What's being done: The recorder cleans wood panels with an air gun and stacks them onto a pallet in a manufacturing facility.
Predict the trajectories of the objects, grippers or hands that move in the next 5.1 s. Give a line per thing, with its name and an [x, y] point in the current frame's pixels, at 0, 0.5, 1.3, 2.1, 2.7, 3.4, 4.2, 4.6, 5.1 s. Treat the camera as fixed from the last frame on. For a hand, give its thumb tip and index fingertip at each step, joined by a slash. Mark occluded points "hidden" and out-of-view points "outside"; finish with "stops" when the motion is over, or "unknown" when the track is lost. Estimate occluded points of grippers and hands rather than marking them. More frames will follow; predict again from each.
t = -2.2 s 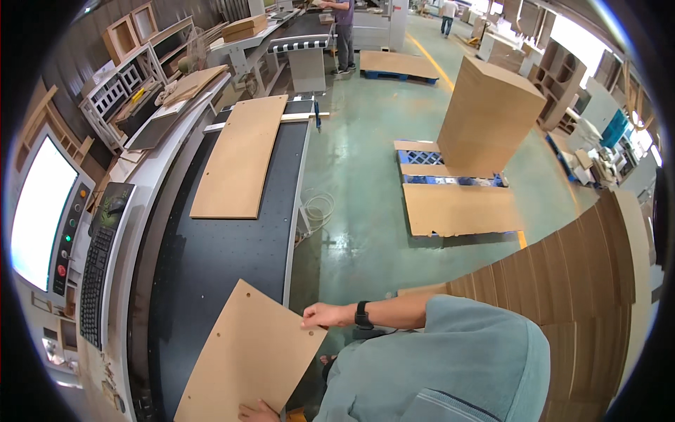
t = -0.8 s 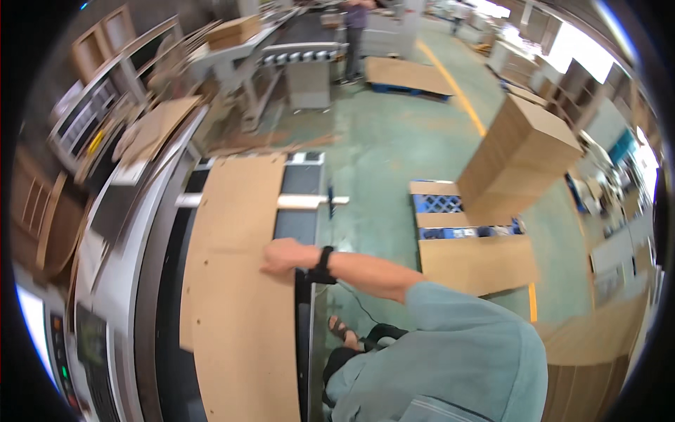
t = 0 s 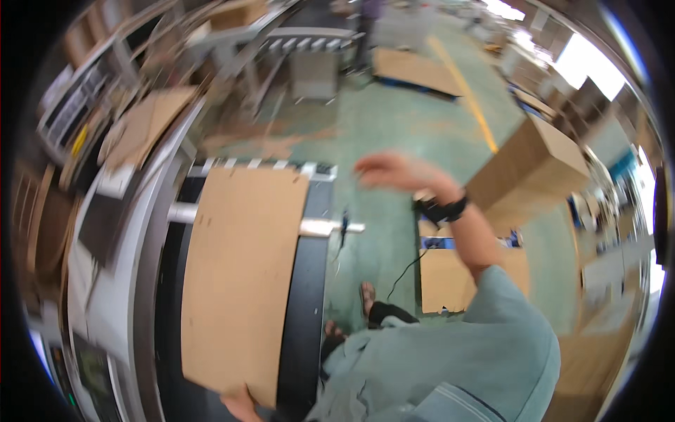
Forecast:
wood panel with drilled holes: [238, 280] [236, 282] [238, 251] [231, 251] [232, 247] [232, 264] stops
left hand: [240, 382]/[227, 384] [247, 399]/[256, 410] [242, 377]/[240, 386] [250, 384]/[246, 394] [268, 397]/[264, 409] [265, 347]/[258, 352] [585, 110]/[587, 135] [562, 135]/[557, 147] [363, 215]/[355, 208]
right hand: [365, 180]/[356, 171] [280, 193]/[279, 185] [300, 191]/[290, 181] [292, 187]/[292, 179] [293, 180]/[293, 176] [347, 186]/[343, 182] [443, 212]/[437, 209] [425, 206]/[418, 202] [352, 228]/[341, 200]

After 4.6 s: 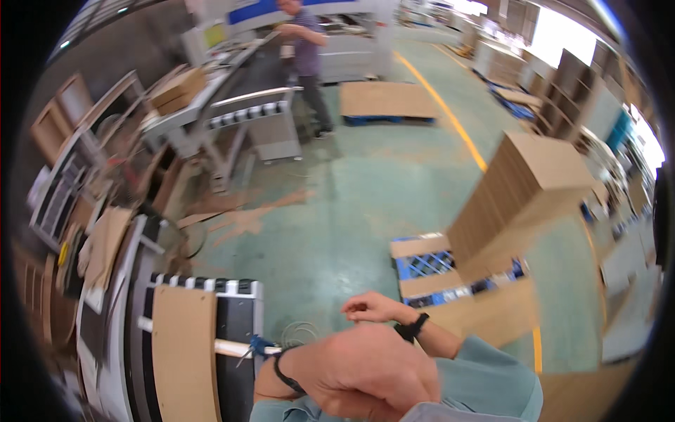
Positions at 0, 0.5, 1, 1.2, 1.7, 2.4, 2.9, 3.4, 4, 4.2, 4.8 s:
blue air gun: [257, 346] [257, 346] [257, 345] [260, 345] [242, 345] [182, 299] [152, 293] [144, 299] [135, 308] [155, 277] [208, 276]
left hand: [400, 409]/[410, 399] [257, 357]/[251, 350] [248, 359]/[243, 353] [248, 353]/[248, 347] [213, 357]/[214, 347] [222, 381]/[204, 382] [227, 380]/[208, 381] outside outside stops
right hand: [351, 319]/[345, 314] [281, 343]/[266, 317] [271, 354]/[266, 345] [271, 350]/[270, 342] [259, 349]/[257, 340] [199, 287]/[199, 273] [164, 289]/[168, 277] [159, 368]/[162, 365] [143, 319]/[148, 320] [166, 278]/[170, 270] [225, 282]/[231, 277]

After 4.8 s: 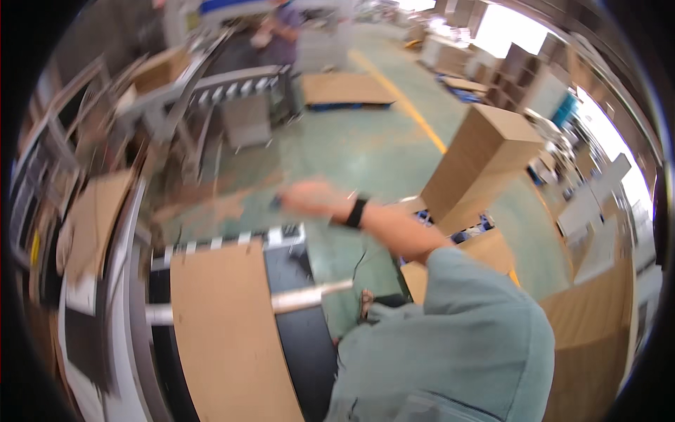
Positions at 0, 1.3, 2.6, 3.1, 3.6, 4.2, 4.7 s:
blue air gun: [277, 200] [320, 291] hidden hidden hidden hidden hidden
left hand: outside [259, 361]/[246, 363] [415, 39]/[418, 40] outside [350, 7]/[352, 6] outside outside
right hand: [286, 212]/[290, 208] [372, 264]/[360, 260] [404, 222]/[407, 225] [377, 187]/[378, 190] [382, 203]/[381, 206] [366, 179]/[364, 180] [347, 166]/[345, 169]

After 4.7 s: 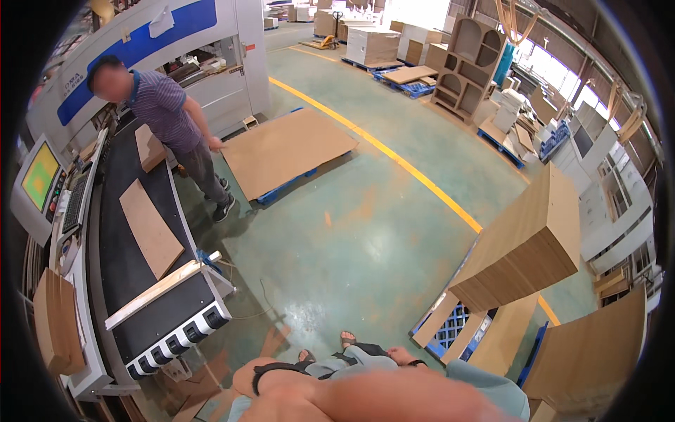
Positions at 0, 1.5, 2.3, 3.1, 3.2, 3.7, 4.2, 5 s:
left hand: outside [88, 371]/[106, 363] [201, 324]/[195, 326] [197, 320]/[194, 324] [195, 326]/[192, 330] [192, 324]/[193, 328] [186, 311]/[181, 315] unknown
right hand: [386, 352]/[385, 357] [394, 338]/[396, 340] [375, 339]/[377, 341] [383, 343]/[385, 344] [380, 344]/[383, 345] [375, 346]/[375, 347] [374, 360]/[379, 359] [380, 401]/[380, 404]

